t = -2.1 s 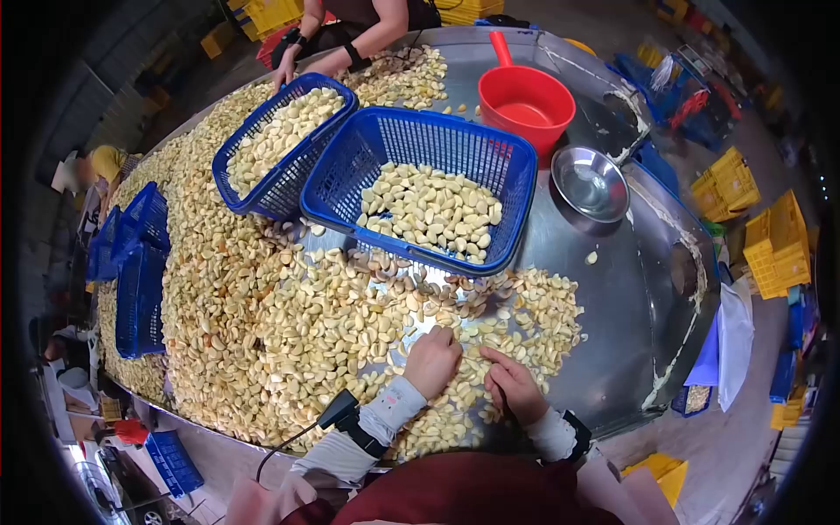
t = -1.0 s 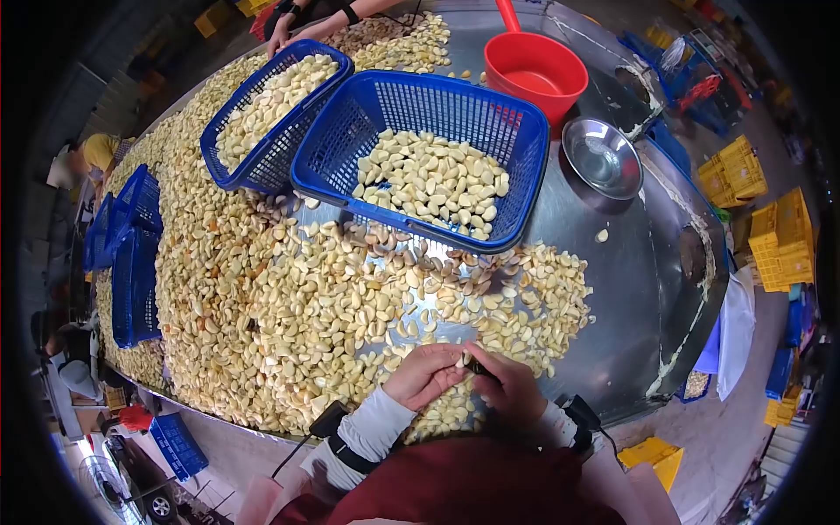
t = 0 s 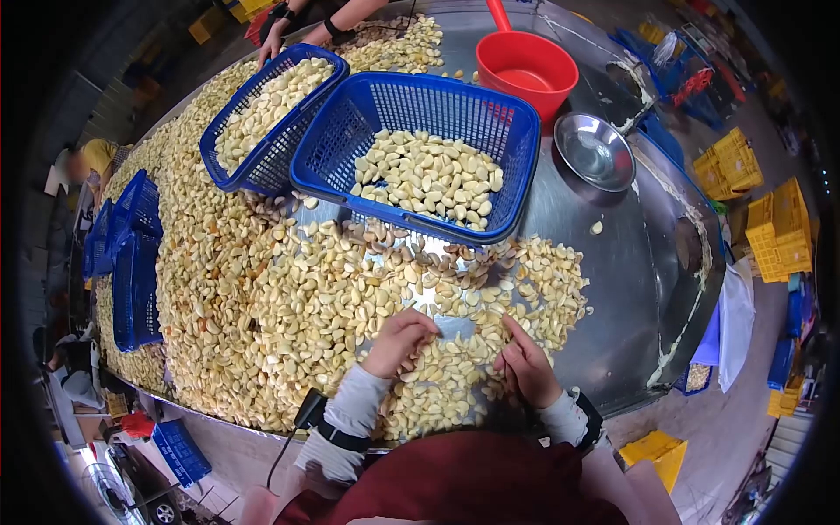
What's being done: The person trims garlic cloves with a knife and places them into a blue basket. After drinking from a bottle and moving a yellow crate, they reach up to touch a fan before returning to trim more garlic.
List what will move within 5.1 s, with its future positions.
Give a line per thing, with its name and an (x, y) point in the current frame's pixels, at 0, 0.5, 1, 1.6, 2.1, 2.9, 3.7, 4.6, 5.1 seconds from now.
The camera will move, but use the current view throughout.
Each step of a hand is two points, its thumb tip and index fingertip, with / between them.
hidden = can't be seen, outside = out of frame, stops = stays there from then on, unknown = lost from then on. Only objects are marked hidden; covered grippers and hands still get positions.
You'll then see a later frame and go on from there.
black-handled knife: (507, 349) (519, 345) (498, 353) (479, 358) (449, 382) (456, 361) (472, 352) (477, 375) (473, 356)
handful of garlic cloves: hidden hidden hidden hidden hidden (402, 341) (429, 336) (405, 358) (410, 345)
left hand: (426, 331)/(434, 330) (441, 337)/(438, 336) (389, 244)/(399, 222) (418, 372)/(416, 366) (424, 371)/(422, 361) (401, 342)/(402, 335) (438, 344)/(432, 336) (400, 356)/(398, 345) (413, 348)/(409, 347)
right hand: (506, 351)/(502, 324) (513, 355)/(508, 327) (487, 362)/(480, 332) (468, 372)/(465, 335) (443, 394)/(436, 347) (450, 374)/(443, 338) (464, 362)/(462, 328) (465, 362)/(454, 335) (460, 362)/(451, 338)

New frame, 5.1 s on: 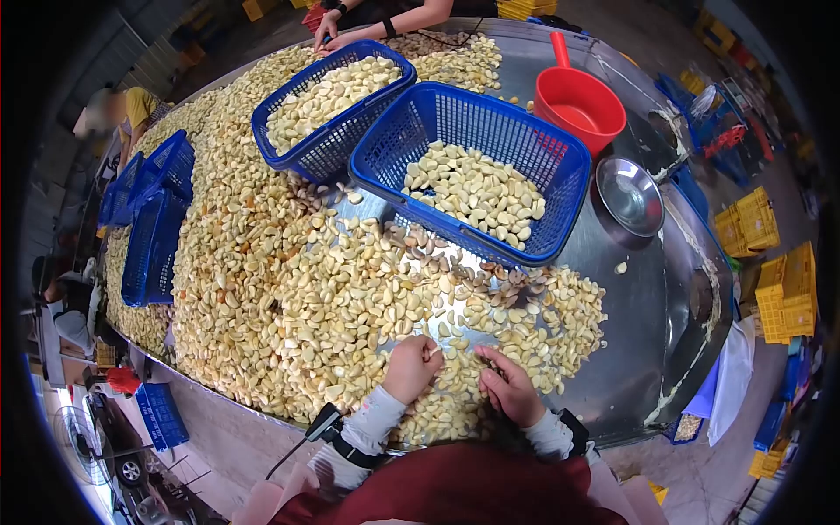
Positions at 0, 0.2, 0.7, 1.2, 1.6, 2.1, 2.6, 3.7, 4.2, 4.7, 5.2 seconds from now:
black-handled knife: (496, 370) (477, 378) (485, 371) (511, 373) (485, 382) (496, 397) (478, 387) (470, 360) (456, 378) (462, 386) (496, 393)
handful of garlic cloves: (434, 352) (453, 356) (470, 370) (467, 358) (464, 349) (471, 364) (456, 378) (423, 333) (437, 359) (446, 371) (453, 344)
left hand: (437, 355)/(432, 354) (446, 354)/(456, 346) (460, 367)/(466, 370) (448, 310)/(448, 300) (454, 350)/(460, 339) (456, 366)/(465, 353) (461, 381)/(451, 327) (423, 339)/(419, 324) (430, 368)/(430, 326) (444, 379)/(435, 347) (450, 346)/(446, 327)
right hand: (484, 374)/(478, 350) (470, 385)/(473, 345) (478, 384)/(479, 346) (503, 379)/(513, 347) (478, 393)/(484, 352) (484, 385)/(475, 353) (474, 398)/(467, 360) (467, 366)/(458, 348) (455, 391)/(454, 346) (457, 396)/(455, 357) (490, 375)/(478, 350)

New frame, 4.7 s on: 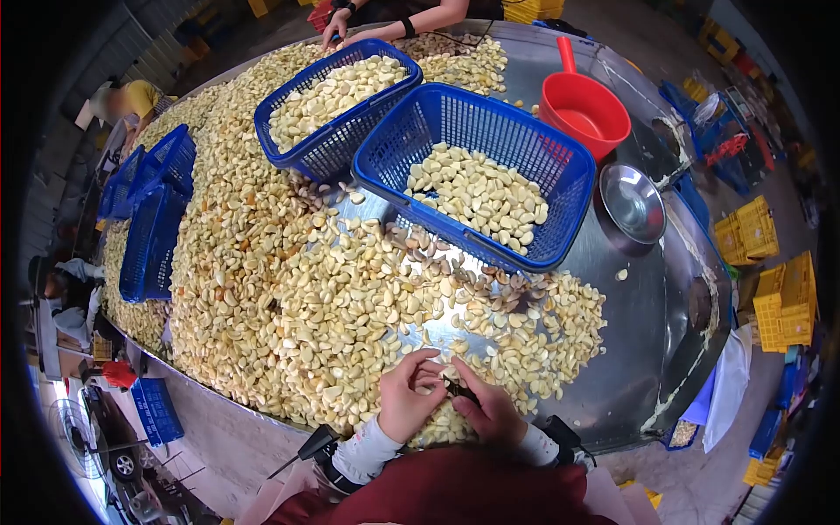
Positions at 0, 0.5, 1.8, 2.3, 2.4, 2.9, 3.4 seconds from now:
black-handled knife: (462, 391) (496, 398) hidden hidden hidden hidden hidden
handful of garlic cloves: (446, 375) (454, 349) hidden hidden hidden hidden hidden
left hand: (444, 383)/(436, 351) (451, 351)/(447, 332) unknown
right hand: (457, 401)/(456, 362) (490, 380)/(478, 355) unknown

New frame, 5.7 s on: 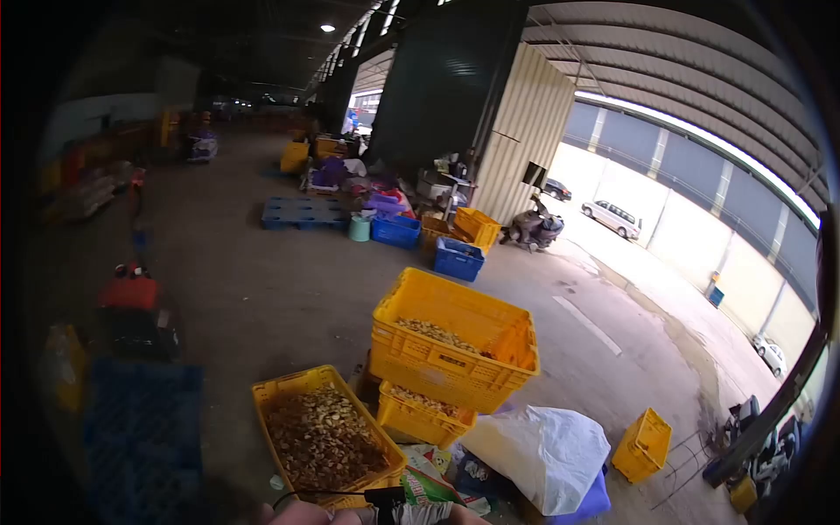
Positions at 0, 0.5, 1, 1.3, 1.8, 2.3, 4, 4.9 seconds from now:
plastic drink bottle: hidden outside outside (750, 469) (792, 415) (773, 438) hidden (582, 522)

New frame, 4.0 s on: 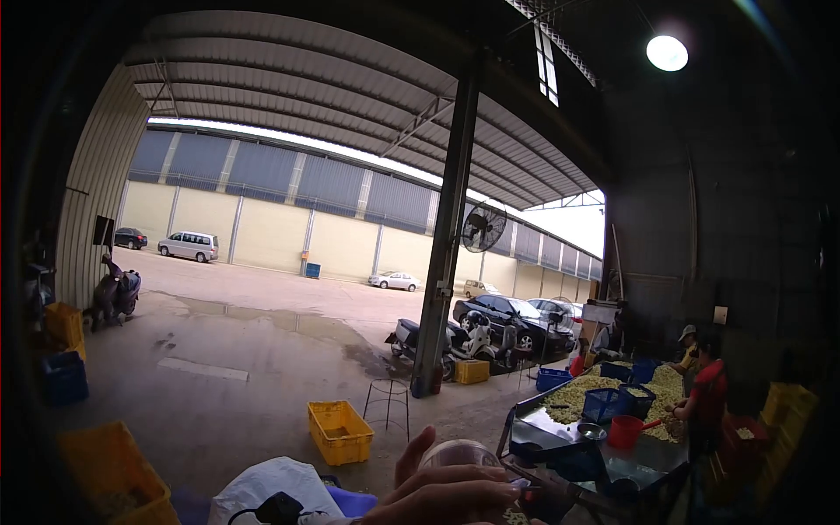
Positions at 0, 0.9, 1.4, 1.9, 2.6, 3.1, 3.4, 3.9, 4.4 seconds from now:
plastic drink bottle: hidden outside outside outside outside (435, 515) (457, 488) (568, 434) (590, 438)
red bottle cap: hidden outside outside outside outside (446, 491) (470, 471) (581, 421) (598, 426)

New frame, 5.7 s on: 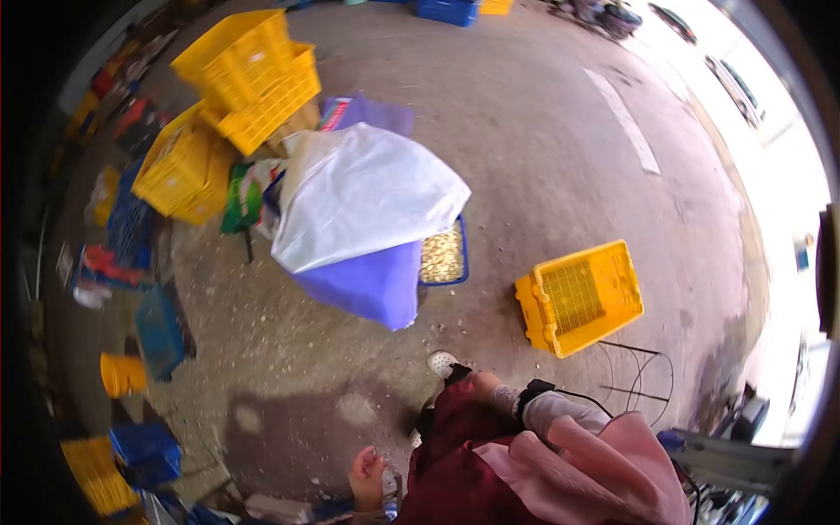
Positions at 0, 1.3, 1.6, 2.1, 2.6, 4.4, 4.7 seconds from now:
empty yellow crate: (579, 298) (498, 278) (331, 295) (270, 445) (276, 451) hidden hidden
left hand: (381, 460)/(372, 449) (378, 323)/(379, 316) (223, 448)/(255, 413) (334, 503)/(328, 486) (321, 504)/(323, 510) unknown
right hand: (466, 397)/(464, 388) (583, 268)/(580, 262) (378, 383)/(353, 348) (235, 494)/(236, 497) (220, 435)/(222, 438) unknown

